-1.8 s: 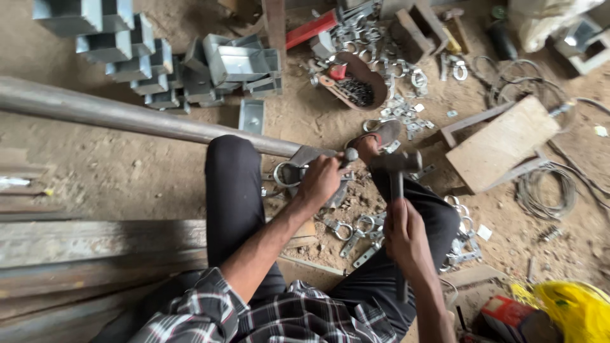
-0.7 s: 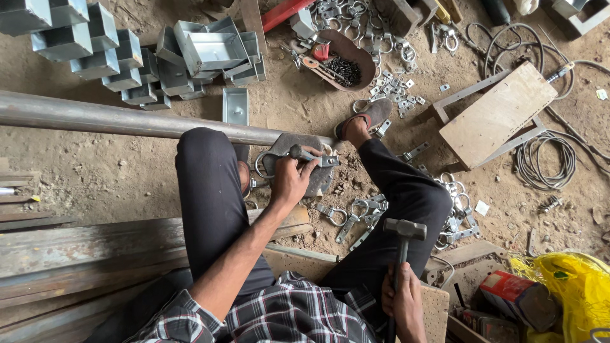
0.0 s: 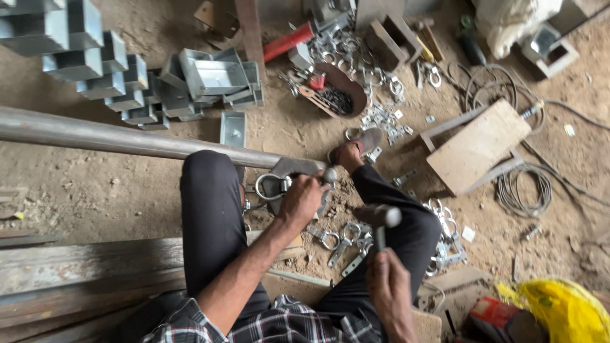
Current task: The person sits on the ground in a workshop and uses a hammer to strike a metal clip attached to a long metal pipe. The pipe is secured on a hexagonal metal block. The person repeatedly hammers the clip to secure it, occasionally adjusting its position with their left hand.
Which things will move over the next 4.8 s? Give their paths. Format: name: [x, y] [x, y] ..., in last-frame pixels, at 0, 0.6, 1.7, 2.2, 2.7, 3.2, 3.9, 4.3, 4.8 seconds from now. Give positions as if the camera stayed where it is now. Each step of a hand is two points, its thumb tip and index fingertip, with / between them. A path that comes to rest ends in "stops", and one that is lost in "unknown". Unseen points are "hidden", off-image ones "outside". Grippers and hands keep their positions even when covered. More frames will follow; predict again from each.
hammer with dark steel head: [379, 238] [412, 229] [411, 267] [399, 264] [443, 189] [364, 184] [389, 191] [343, 187] [393, 178]
steel punch with round head: [326, 179] [324, 167] [300, 201] hidden hidden hidden hidden hidden hidden
metal clip with ring and strap: [285, 184] [285, 184] [285, 184] [303, 184] [282, 180] [275, 180] [278, 197] [277, 192] [284, 197]
left hand: [326, 182]/[320, 183] [324, 172]/[322, 169] [265, 212]/[288, 194] [269, 197]/[275, 192] [267, 202]/[273, 197] [273, 210]/[279, 208] [270, 225]/[280, 215] [274, 218]/[282, 210] [275, 200]/[285, 210]
right hand: [387, 252]/[374, 266] [415, 251]/[395, 259] [411, 270]/[397, 276] [404, 265]/[395, 274] [420, 220]/[403, 213] [369, 201]/[358, 219] [381, 212]/[365, 215] [345, 204]/[337, 209] [397, 195]/[381, 211]

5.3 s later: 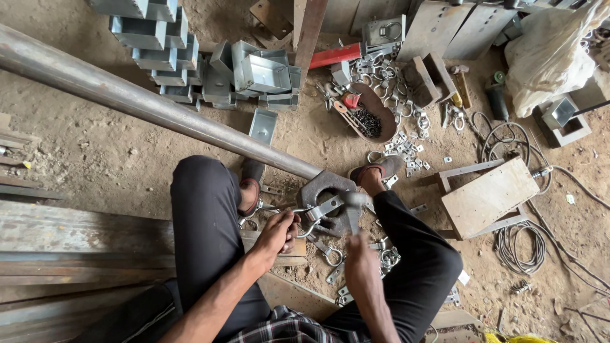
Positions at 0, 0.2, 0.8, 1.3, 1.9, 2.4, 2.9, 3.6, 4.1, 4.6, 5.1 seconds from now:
hammer with dark steel head: [354, 219] [378, 209] [474, 257] [408, 229] [354, 217] [433, 214] [361, 220] [486, 242] [406, 212] [355, 220] [451, 212]
left hand: [289, 213]/[298, 224] [287, 210]/[298, 221] [292, 240]/[298, 234] [293, 217]/[299, 232] [283, 218]/[293, 229] [301, 241]/[303, 237] [291, 243]/[302, 233] [285, 219]/[294, 229] [296, 225]/[302, 233] [296, 241]/[304, 234] [284, 219]/[293, 231]
right hand: [357, 235]/[354, 237] [381, 229]/[369, 246] [436, 253]/[412, 243] [410, 248]/[394, 259] [359, 237]/[352, 245] [429, 237]/[410, 249] [367, 235]/[356, 243] [445, 246]/[433, 247] [408, 231]/[390, 244] [354, 240]/[355, 243] [443, 239]/[422, 246]

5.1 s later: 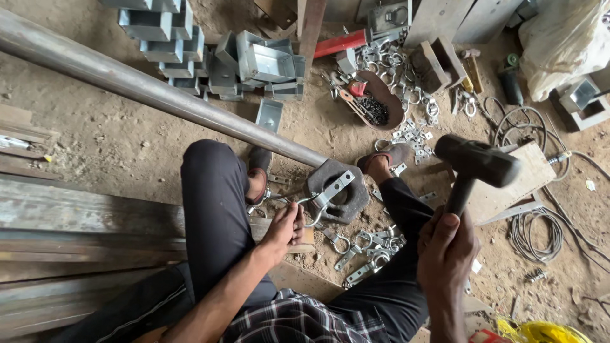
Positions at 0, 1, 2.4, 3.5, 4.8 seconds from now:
hammer with dark steel head: [461, 191] [382, 203] [382, 199] [391, 205] [419, 279]
left hand: [294, 205]/[303, 217] [304, 234]/[311, 226] [305, 193]/[315, 210] [305, 193]/[307, 191] [301, 198]/[295, 194]
right hand: [452, 218]/[431, 226] [382, 217]/[377, 225] [365, 206]/[368, 216] [381, 222]/[378, 227] [414, 294]/[397, 298]

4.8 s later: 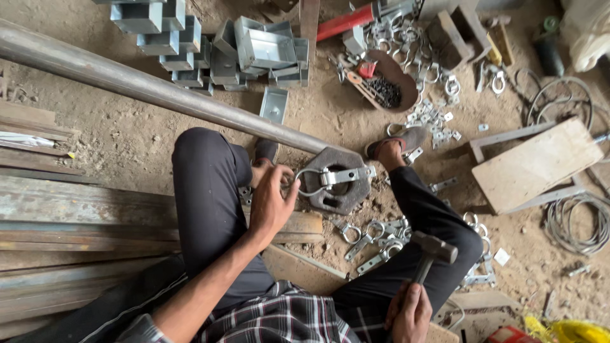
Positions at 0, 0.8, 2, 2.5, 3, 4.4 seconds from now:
hammer with dark steel head: [424, 269] [435, 272] [425, 272] [431, 270] [440, 288] [469, 236]
steel punch with round head: hidden [309, 272] [358, 163] [355, 166] [359, 162] [366, 174]
left hand: [298, 184]/[292, 180] [308, 273]/[301, 272] [366, 174]/[362, 160] [368, 171]/[361, 165] [372, 171]/[366, 164] [371, 187]/[364, 171]
right hand: [418, 284]/[400, 287] [430, 286]/[408, 289] [424, 286]/[400, 287] [426, 284]/[403, 284] [436, 303]/[412, 302] [438, 255]/[425, 262]

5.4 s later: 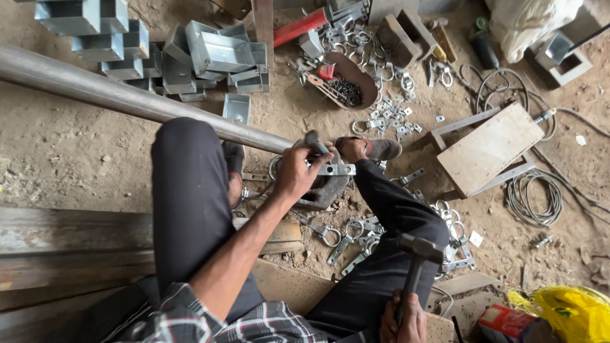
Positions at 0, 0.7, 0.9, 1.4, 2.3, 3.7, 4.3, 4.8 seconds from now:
hammer with dark steel head: [414, 273] [413, 270] [412, 272] [422, 275] [503, 201] [427, 252] [441, 237] [399, 220]
steel punch with round head: [316, 144] [338, 146] [341, 147] [350, 145] [350, 162] [336, 167] [345, 176] [346, 179]
left hand: [331, 155]/[329, 152] [353, 154]/[347, 151] [354, 157]/[347, 152] [359, 161]/[352, 157] [354, 170]/[351, 159] [348, 172]/[349, 167] [350, 179]/[349, 164] [350, 182]/[351, 169]
right hand: [417, 295]/[395, 303] [418, 291]/[395, 301] [418, 290]/[394, 301] [423, 295]/[399, 302] [464, 206]/[436, 216] [435, 268]/[408, 279] [440, 260]/[425, 254] [396, 240]/[384, 257]

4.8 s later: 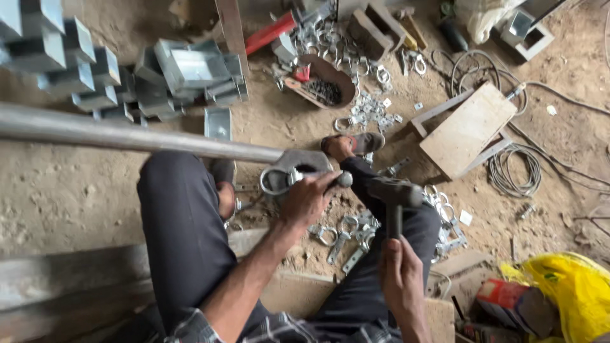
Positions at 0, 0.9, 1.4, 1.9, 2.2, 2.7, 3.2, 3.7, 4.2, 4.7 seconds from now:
hammer with dark steel head: [395, 219] [421, 248] [417, 244] [480, 226] [379, 181] [412, 269] [412, 260] stops
steel punch with round head: [337, 182] [322, 154] [333, 158] [337, 166] [341, 163] [320, 150] [289, 141] [253, 155] [265, 163] [258, 175]
metal clip with ring and strap: [294, 177] [294, 177] [294, 177] [294, 177] [294, 177] [294, 177] [294, 177] [312, 172] stops
left hand: [342, 186]/[341, 172] [336, 160]/[335, 160] [347, 166]/[343, 153] [345, 172]/[339, 160] [346, 169]/[341, 153] [332, 157]/[323, 167] [297, 149]/[302, 148] [270, 175]/[264, 165] [268, 190]/[272, 177] [257, 197]/[261, 185]
right hand: [394, 240]/[385, 257] [428, 263]/[407, 279] [424, 258]/[402, 275] [415, 247]/[401, 261] [388, 212]/[379, 233] [422, 282]/[399, 296] [425, 276]/[402, 291] [410, 302]/[404, 287] [403, 300]/[399, 285] [405, 291]/[401, 283]

